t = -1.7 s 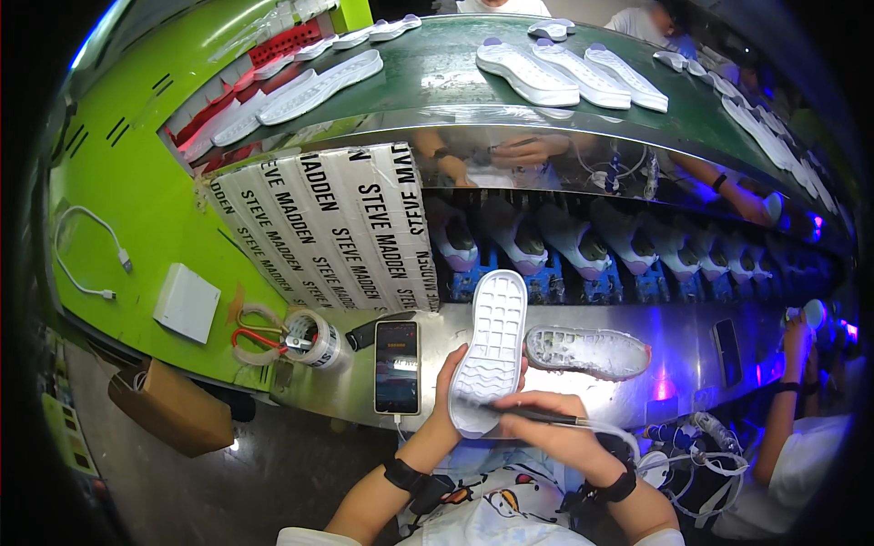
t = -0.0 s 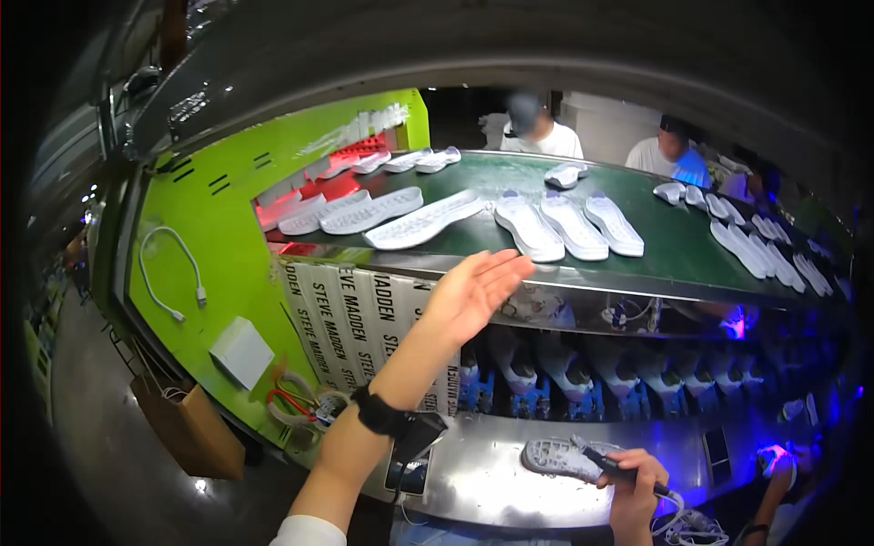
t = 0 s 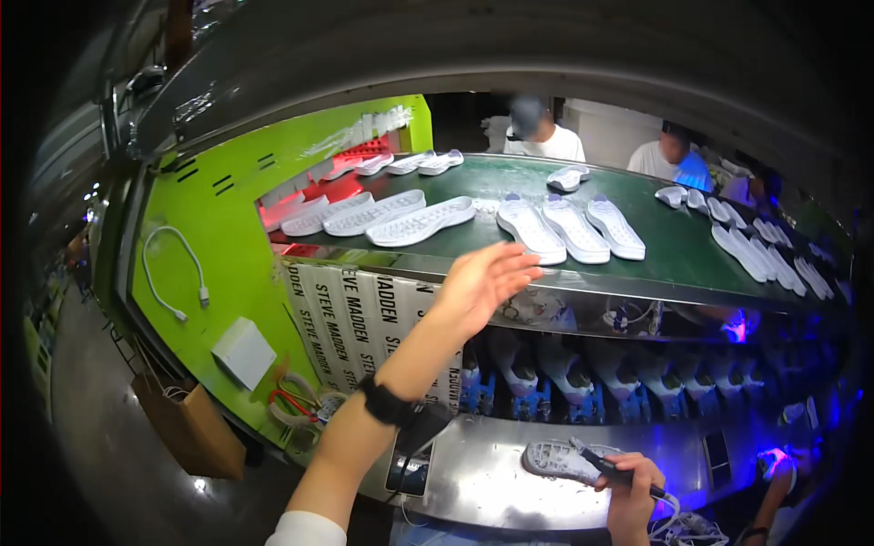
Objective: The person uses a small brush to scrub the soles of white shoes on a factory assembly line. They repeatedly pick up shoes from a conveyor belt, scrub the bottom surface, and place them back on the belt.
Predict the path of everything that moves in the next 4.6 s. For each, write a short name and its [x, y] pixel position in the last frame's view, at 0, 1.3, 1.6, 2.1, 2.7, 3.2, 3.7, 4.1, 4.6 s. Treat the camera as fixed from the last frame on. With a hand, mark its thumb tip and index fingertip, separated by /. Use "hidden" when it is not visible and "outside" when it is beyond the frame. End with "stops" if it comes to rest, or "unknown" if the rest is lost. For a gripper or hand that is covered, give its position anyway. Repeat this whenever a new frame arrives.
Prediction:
small black brush with hose: [612, 468] [538, 501] [532, 530] [566, 535] [553, 498] [551, 518] [573, 523] [622, 502] [651, 483]
white shoe sole: [530, 229] [518, 461] [538, 487] [510, 520] [518, 470] [542, 463] [559, 489] [539, 497] [491, 281]
left hand: [505, 244]/[522, 249] [490, 458]/[523, 456] [520, 475]/[541, 482] [527, 494]/[535, 514] [498, 462]/[536, 456] [521, 452]/[556, 464] [540, 487]/[565, 480] [547, 483]/[550, 492] [496, 286]/[537, 289]
right hand: [639, 469]/[626, 466] [520, 516]/[517, 502] [528, 537]/[515, 528] [559, 542]/[547, 532] [526, 514]/[524, 500] [537, 517]/[527, 523] [558, 527]/[551, 526] [611, 496]/[600, 503] [694, 484]/[654, 493]

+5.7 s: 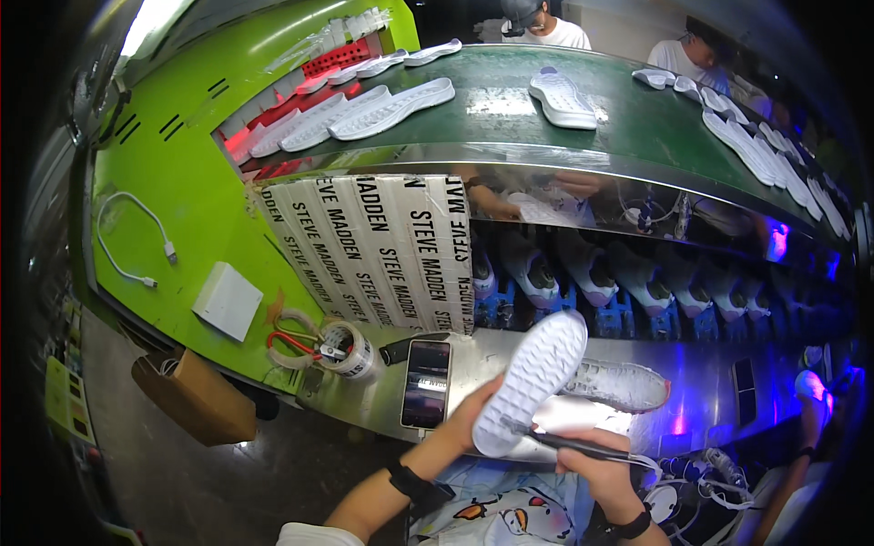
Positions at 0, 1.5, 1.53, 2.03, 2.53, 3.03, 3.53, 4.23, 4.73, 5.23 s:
small black brush with hose: [567, 442] [586, 433] [592, 421] [546, 471] [582, 466] [606, 463] [632, 454] [661, 436] [609, 430] [569, 469]
white shoe sole: [531, 382] [540, 415] [538, 414] [526, 384] [566, 388] [564, 420] [568, 392] [400, 102] stops
white shoe sole: [563, 100] [563, 100] [563, 100] [563, 100] [563, 100] [563, 100] [563, 100] [523, 89] [560, 413] [546, 389]
left hand: [496, 376]/[534, 378] [522, 399]/[558, 394] [520, 402]/[555, 398] [506, 371]/[551, 369] [547, 368]/[580, 386] [578, 402]/[578, 418] [553, 364]/[588, 379] [503, 78]/[504, 80] [518, 401]/[562, 413] [510, 382]/[552, 380]
right hand: [571, 447]/[569, 428] [570, 438]/[570, 417] [571, 429]/[572, 408] [524, 483]/[514, 468] [556, 469]/[548, 466] [587, 466]/[579, 466] [634, 443]/[619, 442] [651, 453]/[660, 429] [595, 433]/[599, 416] [543, 477]/[538, 462]

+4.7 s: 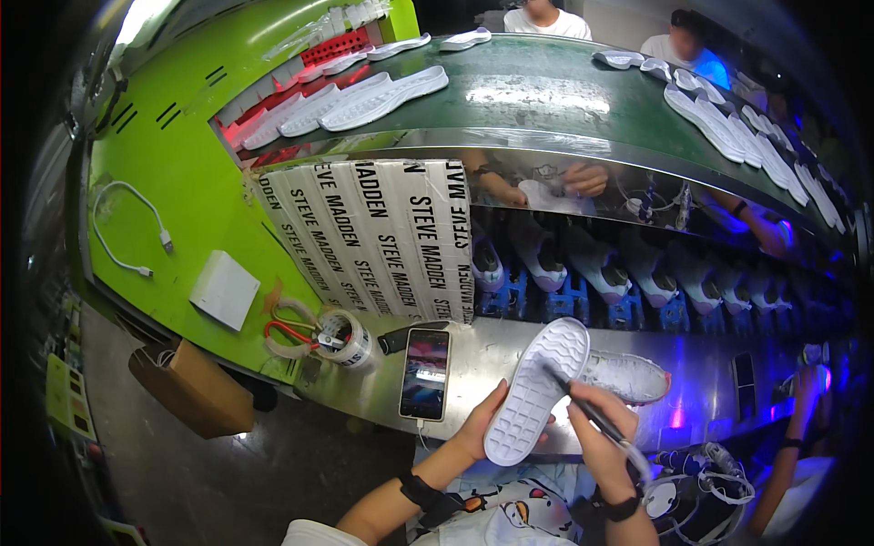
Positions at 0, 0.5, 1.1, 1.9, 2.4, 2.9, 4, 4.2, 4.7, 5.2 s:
small black brush with hose: [587, 407] [548, 446] [565, 476] [544, 447] [569, 454] [597, 451] [659, 468] [683, 454] [679, 442] [668, 442]
white shoe sole: [537, 390] [521, 367] [526, 434] [527, 375] [556, 368] [574, 406] [415, 84] stops
white shoe sole: [703, 124] [703, 124] [703, 124] [703, 124] [703, 124] [703, 124] [703, 124] [703, 124] [685, 107] [665, 117]
left hand: [498, 382]/[542, 392] [489, 363]/[530, 360] [552, 418]/[552, 432] [500, 367]/[551, 364] [529, 353]/[573, 367] [569, 391]/[574, 399] [460, 132]/[507, 116] [548, 114]/[546, 86] [732, 144]/[719, 129] [652, 102]/[639, 97]
right hand: [573, 409]/[576, 392] [523, 456]/[517, 439] [560, 475]/[544, 469] [525, 441]/[522, 428] [550, 449]/[540, 449] [576, 454]/[568, 450] [685, 468]/[653, 455] [715, 456]/[680, 451] [703, 455]/[688, 434] [660, 452]/[668, 433]

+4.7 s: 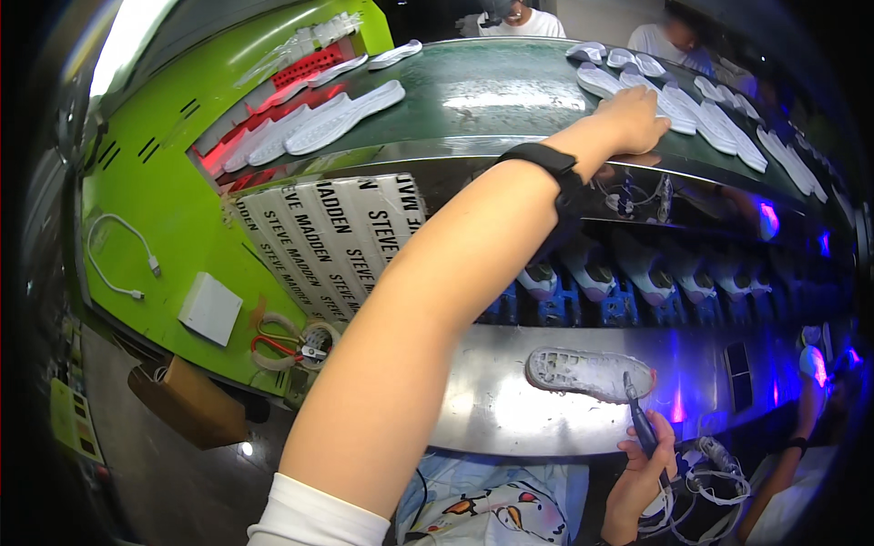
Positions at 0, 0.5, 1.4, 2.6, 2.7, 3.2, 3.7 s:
small black brush with hose: [642, 423] [631, 424] [580, 412] [575, 428] [519, 475] [557, 480] [580, 491]
white shoe sole: [610, 89] [590, 103] [535, 395] [523, 411] [521, 400] [530, 387] [577, 437]
left hand: [666, 116]/[653, 105] [578, 90]/[568, 88] [504, 391]/[542, 393] [500, 402]/[544, 398] [504, 388]/[544, 379] [510, 373]/[556, 369] [556, 424]/[581, 410]
right hand: [669, 435]/[651, 414] [623, 434]/[631, 414] [570, 416]/[571, 396] [560, 422]/[560, 403] [515, 463]/[511, 447] [530, 478]/[516, 479] [558, 495]/[549, 485]

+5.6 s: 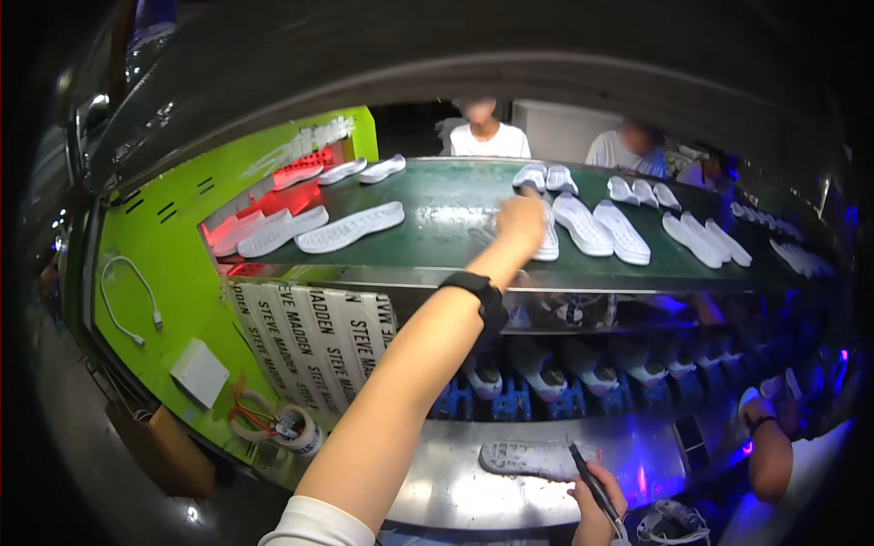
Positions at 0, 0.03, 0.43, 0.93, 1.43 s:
small black brush with hose: [594, 487] [592, 489] [584, 478] [549, 515] [479, 509]
white shoe sole: [542, 228] [541, 228] [459, 224] [455, 460] [456, 472]
left hand: [542, 227]/[538, 221] [526, 226]/[521, 223] [448, 211]/[461, 204] [432, 460]/[463, 448] [425, 472]/[458, 466]
right hand: [586, 487]/[590, 472] [581, 489]/[586, 472] [578, 485]/[583, 466] [537, 525]/[533, 509] [459, 515]/[455, 499]

